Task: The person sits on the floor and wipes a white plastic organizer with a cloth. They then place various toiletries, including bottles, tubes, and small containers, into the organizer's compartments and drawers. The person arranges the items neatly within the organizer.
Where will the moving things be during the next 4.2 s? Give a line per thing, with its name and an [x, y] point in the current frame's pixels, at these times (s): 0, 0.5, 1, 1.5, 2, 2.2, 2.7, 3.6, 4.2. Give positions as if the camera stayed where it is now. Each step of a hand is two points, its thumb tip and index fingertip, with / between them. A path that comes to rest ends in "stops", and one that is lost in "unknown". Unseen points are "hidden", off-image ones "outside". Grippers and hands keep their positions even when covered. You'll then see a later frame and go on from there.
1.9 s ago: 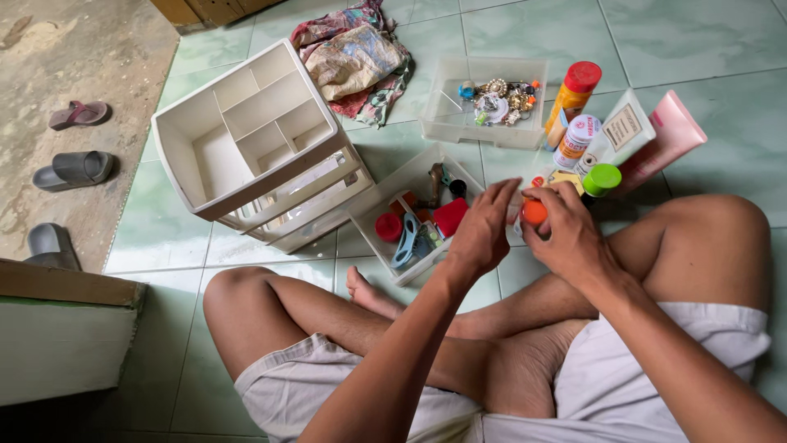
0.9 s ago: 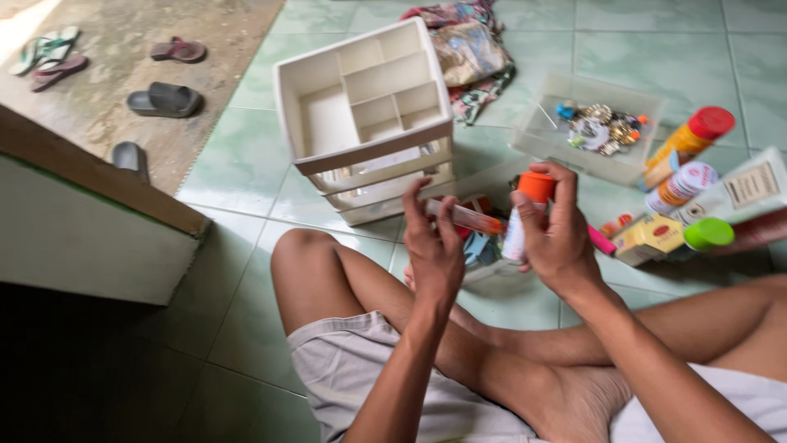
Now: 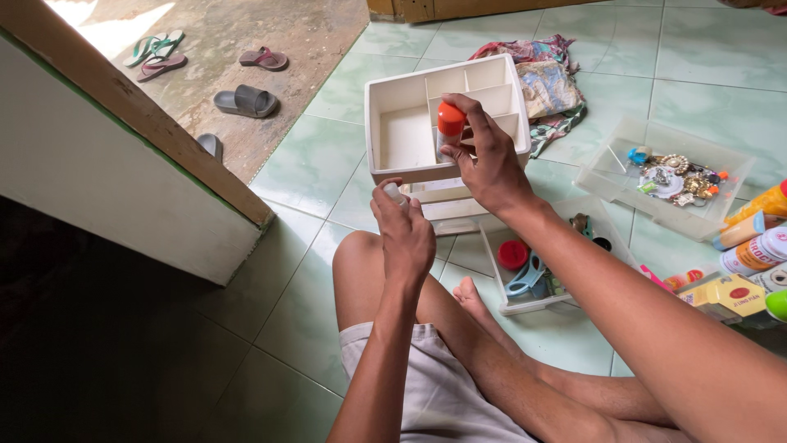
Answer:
slim clear bottle with orange liquid: [395, 196] [415, 196] [484, 179] [469, 148] [467, 134] [467, 130] [464, 118] stops
pink lipstick tube: [654, 278] [654, 278] [654, 278] [654, 278] [654, 278] [654, 278] [654, 278] [626, 301] [628, 340]
left hand: [411, 198]/[395, 177] [424, 198]/[422, 174] [491, 186]/[489, 158] [448, 165]/[428, 149] [448, 159]/[441, 148] [450, 155]/[437, 149] [469, 202]/[443, 177] [618, 333]/[633, 298] [631, 320]/[630, 308]
right hand: [443, 149]/[447, 97] [443, 160]/[451, 90] [500, 208]/[492, 177] [470, 158]/[477, 140] [473, 152]/[486, 132] [474, 149]/[486, 137] [531, 190]/[540, 176] [635, 319]/[649, 298] [627, 329]/[629, 320]

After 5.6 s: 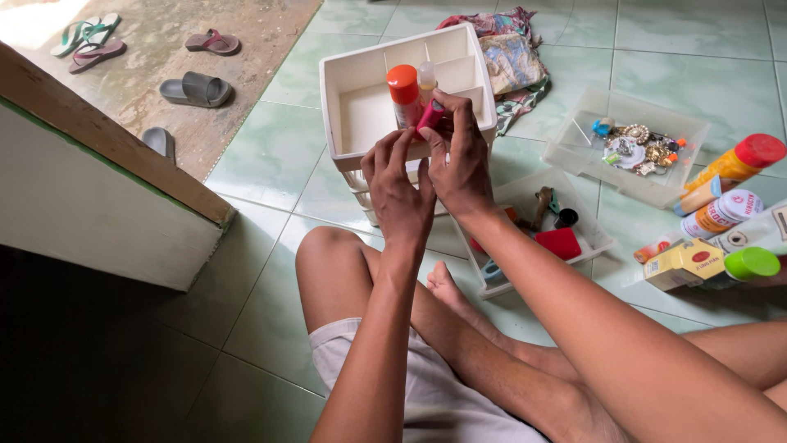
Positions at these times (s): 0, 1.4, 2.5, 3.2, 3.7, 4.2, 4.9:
left hand: [424, 165]/[411, 127] [427, 175]/[420, 134] [434, 190]/[412, 131] [431, 191]/[415, 133] [431, 187]/[415, 132] [435, 174]/[409, 121] [437, 169]/[416, 121]
right hand: [424, 127]/[436, 95] [429, 137]/[443, 117] [433, 121]/[437, 114] [460, 132]/[462, 130] [437, 130]/[448, 113] [433, 127]/[446, 109] [436, 133]/[452, 107]

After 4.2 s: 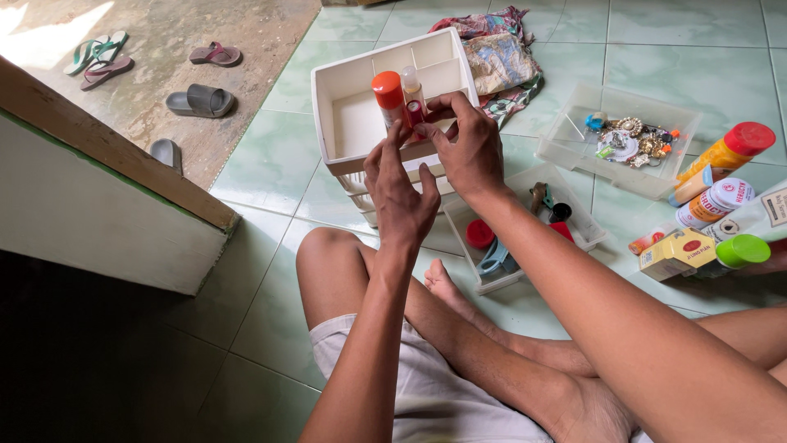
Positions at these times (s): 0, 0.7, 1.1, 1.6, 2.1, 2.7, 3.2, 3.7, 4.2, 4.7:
pink lipstick tube: [416, 117] [423, 118] [411, 119] [416, 120] [402, 117] [411, 126] [427, 104] [417, 113] [418, 115] [413, 119]
left hand: [423, 173]/[395, 121] [425, 167]/[402, 121] [425, 162]/[397, 117] [426, 140]/[403, 105] [384, 113]/[374, 101] [381, 123]/[386, 121] [399, 135]/[394, 126] [405, 158]/[402, 123] [413, 155]/[404, 127] [544, 223]/[545, 198]
right hand: [420, 126]/[432, 108] [423, 132]/[438, 106] [420, 124]/[427, 117] [425, 136]/[423, 110] [414, 134]/[421, 108] [417, 141]/[419, 123] [421, 113]/[433, 98] [417, 130]/[428, 113] [419, 131]/[434, 116] [586, 204]/[586, 190]

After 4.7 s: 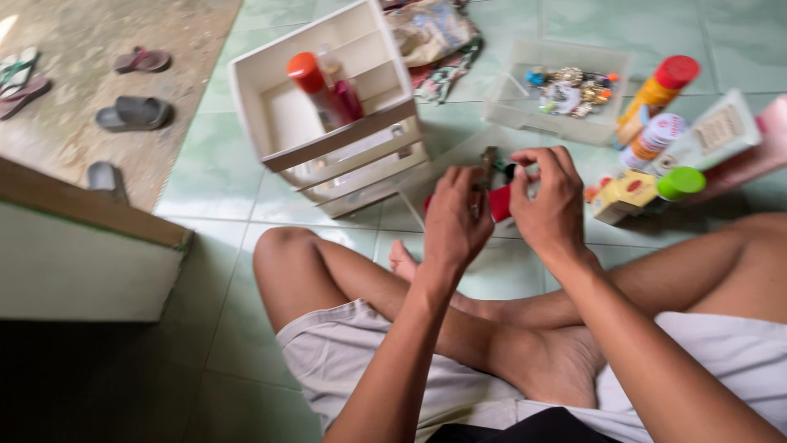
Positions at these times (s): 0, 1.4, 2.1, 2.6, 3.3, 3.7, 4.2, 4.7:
yellow hexagonal box: [623, 197] [440, 115] [371, 71] [318, 107] [228, 44] [249, 67] [250, 89] [258, 79]
left hand: [483, 195]/[481, 169] [418, 143]/[381, 107] [370, 144]/[344, 112] [318, 135]/[281, 112] [208, 91]/[165, 27] [224, 100]/[194, 74] [214, 105]/[184, 76] [308, 83]/[292, 45]
right hand: [519, 170]/[517, 156] [432, 154]/[458, 114] [389, 99]/[378, 51] [320, 141]/[308, 87] [197, 62]/outside [228, 73]/[207, 17] [229, 84]/[216, 45] [325, 54]/[321, 34]

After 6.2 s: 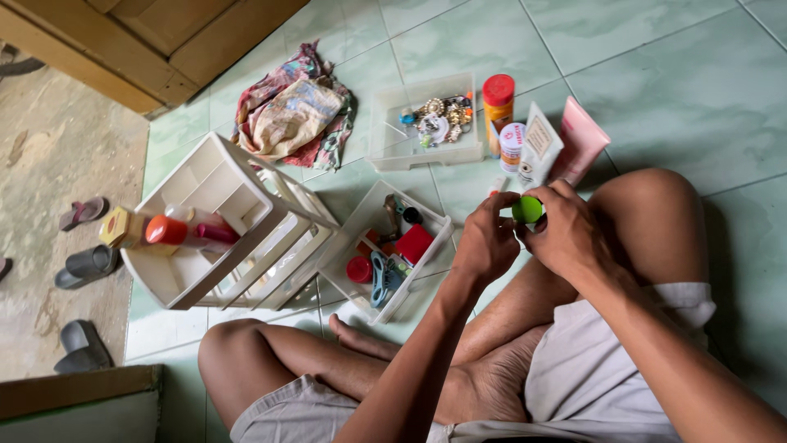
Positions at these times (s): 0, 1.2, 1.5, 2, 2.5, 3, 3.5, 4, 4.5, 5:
dark bottle with green cap: [530, 213] [225, 213] stops
small clear-capped bottle with orange label: [496, 188] [496, 188] [496, 188] [500, 192] [505, 196] [502, 200] [371, 183] [251, 206] [255, 209] [250, 213]
left hand: [505, 230]/[515, 199] [235, 277]/[200, 262] [236, 276]/[205, 259] [381, 237]/[369, 215] [486, 204]/[481, 192] [488, 213]/[475, 189] [317, 234]/[298, 218] [256, 271]/[220, 252] [258, 272]/[219, 252] [287, 259]/[268, 238]
right hand: [522, 225]/[526, 194] [202, 244]/[190, 209] [224, 245]/[205, 211] [406, 206]/[406, 196] [502, 212]/[511, 185] [490, 207]/[499, 211] [345, 191]/[346, 188] [224, 225]/[210, 211] [237, 232]/[222, 209] [256, 225]/[249, 205]

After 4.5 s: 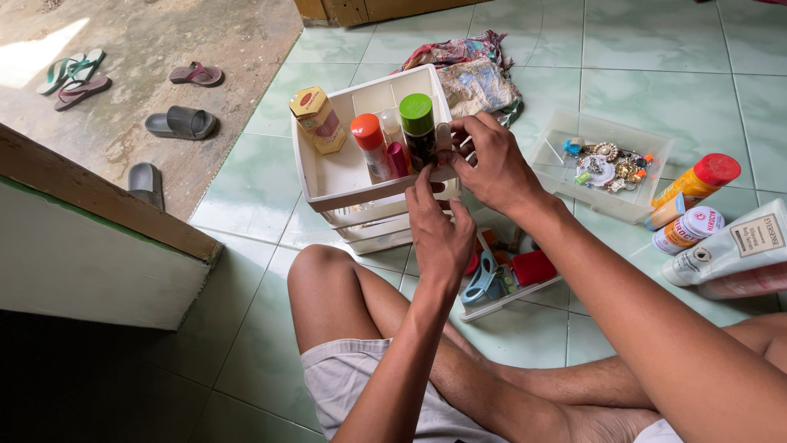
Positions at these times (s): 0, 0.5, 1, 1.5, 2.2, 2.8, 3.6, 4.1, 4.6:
beige tube with blue cap: [667, 205] [667, 205] [667, 205] [661, 221] [502, 140] [434, 105] [419, 106] [425, 107] [430, 110]
left hand: [453, 202]/[428, 165] [490, 205]/[479, 176] [618, 214]/[620, 198] [617, 222]/[620, 208] [514, 163]/[490, 145] [445, 165]/[433, 159] [418, 152]/[405, 151] [423, 155]/[411, 154] [467, 164]/[463, 157]
right hand: [449, 156]/[451, 127] [483, 159]/[487, 137] [662, 214]/[674, 191] [691, 203]/[691, 201] [528, 115]/[532, 110] [435, 98]/[436, 83] [424, 97]/[416, 87] [429, 93]/[420, 80] [472, 122]/[467, 104]

